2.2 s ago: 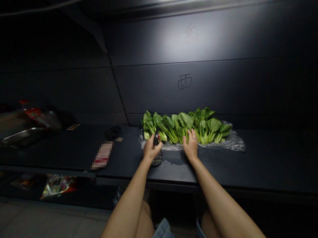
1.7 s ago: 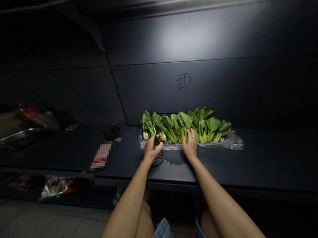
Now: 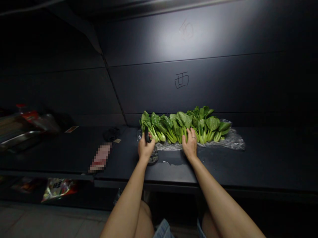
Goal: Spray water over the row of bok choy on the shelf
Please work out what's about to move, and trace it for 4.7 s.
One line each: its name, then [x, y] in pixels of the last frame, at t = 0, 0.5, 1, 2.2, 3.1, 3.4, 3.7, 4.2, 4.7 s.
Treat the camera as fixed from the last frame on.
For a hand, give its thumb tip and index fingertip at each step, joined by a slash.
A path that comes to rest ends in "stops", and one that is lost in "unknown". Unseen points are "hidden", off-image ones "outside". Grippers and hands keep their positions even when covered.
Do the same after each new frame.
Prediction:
clear spray bottle with black nozzle: hidden [147, 148] [150, 150] [167, 150] [177, 146] [180, 146] [181, 144] [184, 147] [186, 149]
right hand: [184, 135]/[186, 128] [185, 136]/[187, 129] [186, 136]/[188, 129] [196, 136]/[198, 129] [201, 137]/[203, 130] [202, 137]/[204, 130] [204, 138]/[205, 130] [207, 139]/[209, 131] [208, 140]/[211, 132]

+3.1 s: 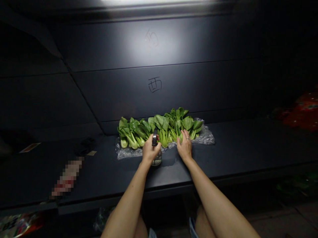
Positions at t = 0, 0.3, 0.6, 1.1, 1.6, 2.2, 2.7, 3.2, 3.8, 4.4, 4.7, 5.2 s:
clear spray bottle with black nozzle: [156, 150] [158, 149] [159, 147] [163, 149] [165, 151] [166, 152] [168, 152] [173, 151] [176, 150] [171, 149] [168, 152] [166, 153]
left hand: [159, 143]/[159, 138] [161, 142]/[161, 136] [162, 140]/[162, 136] [167, 142]/[167, 138] [169, 145]/[169, 141] [171, 146]/[171, 141] [173, 145]/[173, 141] [178, 145]/[178, 142] [180, 144]/[180, 140] [175, 142]/[175, 138] [173, 146]/[173, 141] [171, 147]/[172, 141]
right hand: [179, 138]/[180, 130] [180, 138]/[181, 130] [181, 138]/[182, 131] [184, 139]/[185, 131] [185, 139]/[187, 131] [188, 139]/[191, 131] [191, 139]/[195, 131] [194, 138]/[197, 130] [198, 137]/[200, 130] [195, 136]/[198, 129] [194, 136]/[196, 129] [192, 137]/[195, 130]

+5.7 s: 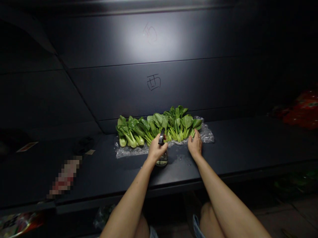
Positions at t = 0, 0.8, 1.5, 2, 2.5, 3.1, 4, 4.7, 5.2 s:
clear spray bottle with black nozzle: [161, 150] [155, 148] [147, 150] [141, 152] [140, 153] [142, 154] [147, 152] [148, 154] [130, 152]
left hand: [165, 143]/[166, 138] [158, 140]/[157, 135] unknown
right hand: [190, 136]/[194, 128] [187, 136]/[190, 128] [182, 136]/[184, 128] [179, 136]/[181, 128] [174, 136]/[175, 127] [173, 135]/[174, 128] stops

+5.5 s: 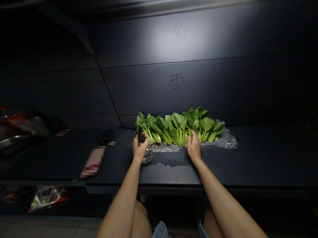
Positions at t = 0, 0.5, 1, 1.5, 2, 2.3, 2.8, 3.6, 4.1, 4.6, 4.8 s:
clear spray bottle with black nozzle: [145, 148] [142, 149] [143, 154] [148, 154] [161, 151] [168, 149] [172, 150] [177, 149] [182, 149] [184, 151] [184, 152]
left hand: [148, 139]/[146, 134] [144, 138]/[142, 136] [149, 143]/[147, 138] [156, 145]/[154, 140] [166, 143]/[165, 137] [172, 143]/[172, 137] [175, 142]/[175, 136] [180, 142]/[180, 137] [186, 142]/[186, 138] [189, 144]/[189, 140] [189, 145]/[189, 140]
right hand: [189, 136]/[190, 130] [189, 137]/[190, 131] [189, 137]/[189, 131] [190, 137]/[190, 131] [194, 137]/[194, 131] [198, 137]/[198, 131] [201, 137]/[201, 131] [203, 137]/[203, 131] stops

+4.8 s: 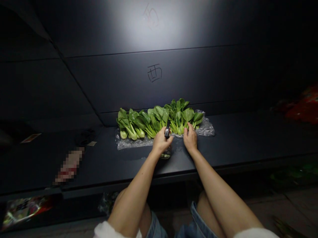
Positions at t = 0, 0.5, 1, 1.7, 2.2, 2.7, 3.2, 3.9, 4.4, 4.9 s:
clear spray bottle with black nozzle: [166, 143] [166, 144] [168, 143] [168, 142] [169, 142] [169, 142] [165, 140] [153, 140] [143, 142] [139, 143]
left hand: [171, 136]/[171, 132] [171, 137]/[171, 133] [173, 138]/[174, 134] [172, 136]/[173, 132] [173, 136]/[174, 132] [173, 135]/[174, 131] [169, 134]/[169, 129] [157, 132]/[155, 126] [147, 131]/[144, 127] [142, 133]/[140, 130]
right hand: [186, 128]/[186, 122] [187, 128]/[188, 122] [188, 128]/[190, 121] [189, 128]/[192, 121] [189, 128]/[191, 121] [188, 128]/[190, 122] [186, 127]/[188, 121] [182, 127]/[184, 121] [179, 127]/[182, 121] [176, 128]/[178, 121]

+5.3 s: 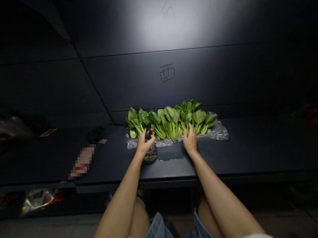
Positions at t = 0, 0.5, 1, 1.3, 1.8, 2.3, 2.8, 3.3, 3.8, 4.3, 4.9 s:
clear spray bottle with black nozzle: [150, 145] [152, 147] [147, 145] [144, 144] [139, 144] [135, 144] [135, 147] [134, 149] [136, 150] [141, 149] [147, 146]
left hand: [156, 137]/[154, 132] [158, 140]/[158, 134] [152, 135]/[150, 131] [148, 134]/[145, 130] [141, 134]/[139, 130] [137, 134]/[134, 131] [137, 135]/[135, 132] [137, 136]/[135, 134] [141, 137]/[138, 135] [146, 137]/[143, 133] [152, 137]/[149, 131]

